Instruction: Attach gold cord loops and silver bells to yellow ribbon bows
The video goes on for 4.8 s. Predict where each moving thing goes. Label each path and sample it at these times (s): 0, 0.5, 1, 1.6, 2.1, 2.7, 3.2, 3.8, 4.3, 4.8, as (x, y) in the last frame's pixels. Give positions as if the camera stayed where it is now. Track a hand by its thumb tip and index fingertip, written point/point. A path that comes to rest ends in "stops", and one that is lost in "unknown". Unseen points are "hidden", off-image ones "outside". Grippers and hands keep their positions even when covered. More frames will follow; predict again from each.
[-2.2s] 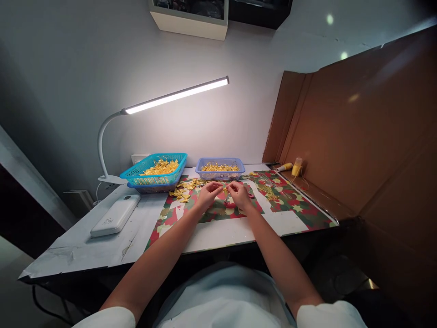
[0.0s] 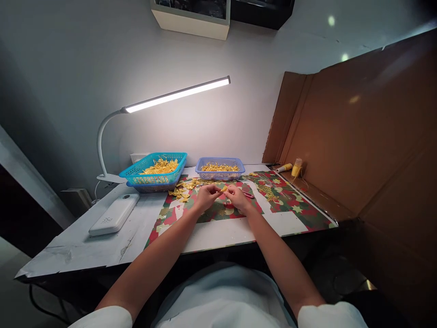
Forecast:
yellow ribbon bow: (222, 190) (222, 188) (222, 187) (223, 190) (223, 194) (226, 194) (226, 195) (225, 202) (224, 208) (224, 208)
thin gold cord: (223, 191) (222, 190) (223, 191) (225, 188) (234, 187) (232, 189) (232, 189) (221, 191) (213, 192) (211, 192)
left hand: (224, 192)/(221, 194) (224, 191)/(221, 193) (224, 190)/(219, 190) (223, 193)/(222, 195) (226, 196)/(223, 195) (225, 189)/(223, 191) (226, 195)/(223, 193) (224, 218)/(223, 221) (205, 202)/(203, 205) (206, 194)/(206, 197)
right hand: (224, 191)/(230, 197) (223, 189)/(228, 194) (221, 192)/(225, 187) (226, 186)/(226, 189) (248, 174)/(249, 179) (240, 179)/(243, 183) (239, 179)/(242, 184) (219, 185)/(223, 186) (217, 189)/(218, 188) (214, 195)/(212, 195)

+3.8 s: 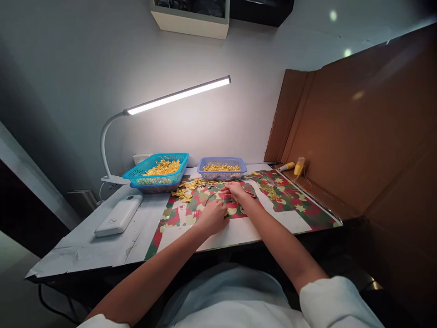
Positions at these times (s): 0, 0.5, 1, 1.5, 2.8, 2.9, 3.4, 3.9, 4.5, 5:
thin gold cord: (224, 191) (215, 192) (213, 192) (214, 191) (213, 188) (213, 190) (214, 193) (215, 190) (213, 191) (213, 187)
left hand: (227, 218)/(226, 221) (208, 202)/(206, 205) (208, 194)/(208, 197) (206, 192)/(204, 201) (207, 187)/(206, 197) (209, 189)/(209, 197) (212, 192)/(212, 198) (213, 190)/(212, 191) stops
right hand: (222, 185)/(225, 186) (219, 189)/(220, 188) (216, 195)/(214, 195) (221, 190)/(218, 192) (219, 188)/(219, 193) (218, 190)/(219, 194) (218, 193)/(221, 197) (217, 192)/(220, 191) (213, 196)/(218, 194) (235, 189)/(240, 187)

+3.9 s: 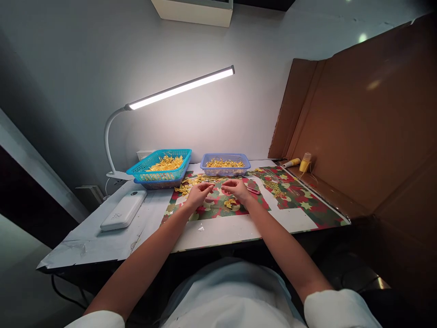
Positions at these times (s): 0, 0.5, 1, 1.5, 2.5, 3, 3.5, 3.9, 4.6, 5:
red thread snips: (253, 190) (253, 190) (249, 187) (247, 185) (219, 186) (218, 186) (218, 185) (218, 185) (225, 183) (245, 185)
left hand: (216, 186)/(215, 187) (216, 186)/(216, 187) (215, 184)/(214, 184) (214, 183)/(212, 184) (211, 181)/(209, 181) (212, 182)/(210, 181) (212, 182)/(210, 182) (212, 182)/(211, 182) (212, 182)/(210, 182) (214, 186)/(214, 185)
right hand: (220, 188)/(223, 187) (216, 192)/(221, 190) (239, 186)/(243, 184) (244, 185)/(248, 188) (221, 189)/(223, 194) (221, 189)/(219, 193) (221, 189)/(221, 193) (222, 189)/(221, 192) (227, 184)/(225, 188) (246, 189)/(246, 187)

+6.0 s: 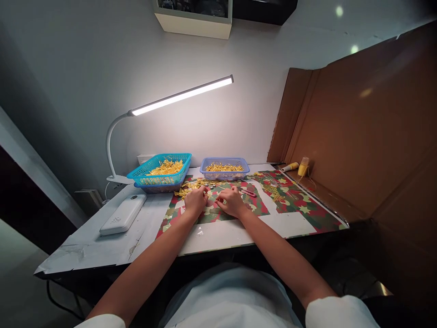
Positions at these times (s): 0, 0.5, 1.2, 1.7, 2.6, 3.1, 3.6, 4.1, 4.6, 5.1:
thin gold cord: (210, 191) (216, 193) (219, 192) stops
left hand: (204, 196)/(205, 193) (215, 193)/(216, 193) (222, 194)/(219, 194) stops
right hand: (215, 201)/(218, 204) (218, 193)/(214, 195) (220, 191)/(217, 192) (217, 192)/(222, 194) (218, 190)/(222, 193) (222, 193)/(221, 197) (221, 194)/(221, 194) (221, 192)/(221, 196) (222, 194)/(222, 197) (222, 195)/(224, 201)

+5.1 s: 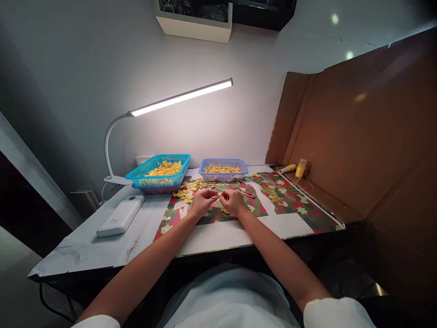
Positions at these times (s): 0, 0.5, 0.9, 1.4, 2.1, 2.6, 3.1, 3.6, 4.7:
left hand: (221, 196)/(218, 195) (221, 195)/(219, 196) (221, 196)/(220, 198) (219, 195)/(219, 199) (218, 194)/(218, 200) (217, 197)/(216, 202) stops

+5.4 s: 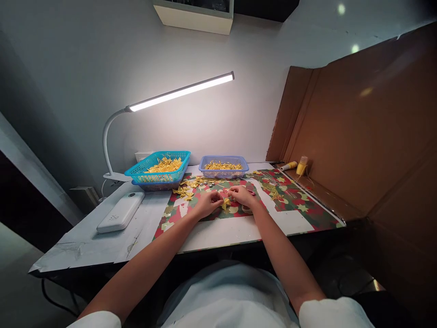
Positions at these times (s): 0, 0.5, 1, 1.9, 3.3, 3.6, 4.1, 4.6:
yellow ribbon bow: (225, 202) (222, 200) (222, 194) (222, 195) (221, 194) (219, 193) hidden hidden
left hand: (224, 201)/(222, 204) (224, 197)/(219, 195) (224, 195)/(220, 200) (224, 196)/(217, 202) (219, 198)/(215, 202) (214, 196)/(211, 199) (207, 188)/(204, 192) (210, 187)/(207, 192)

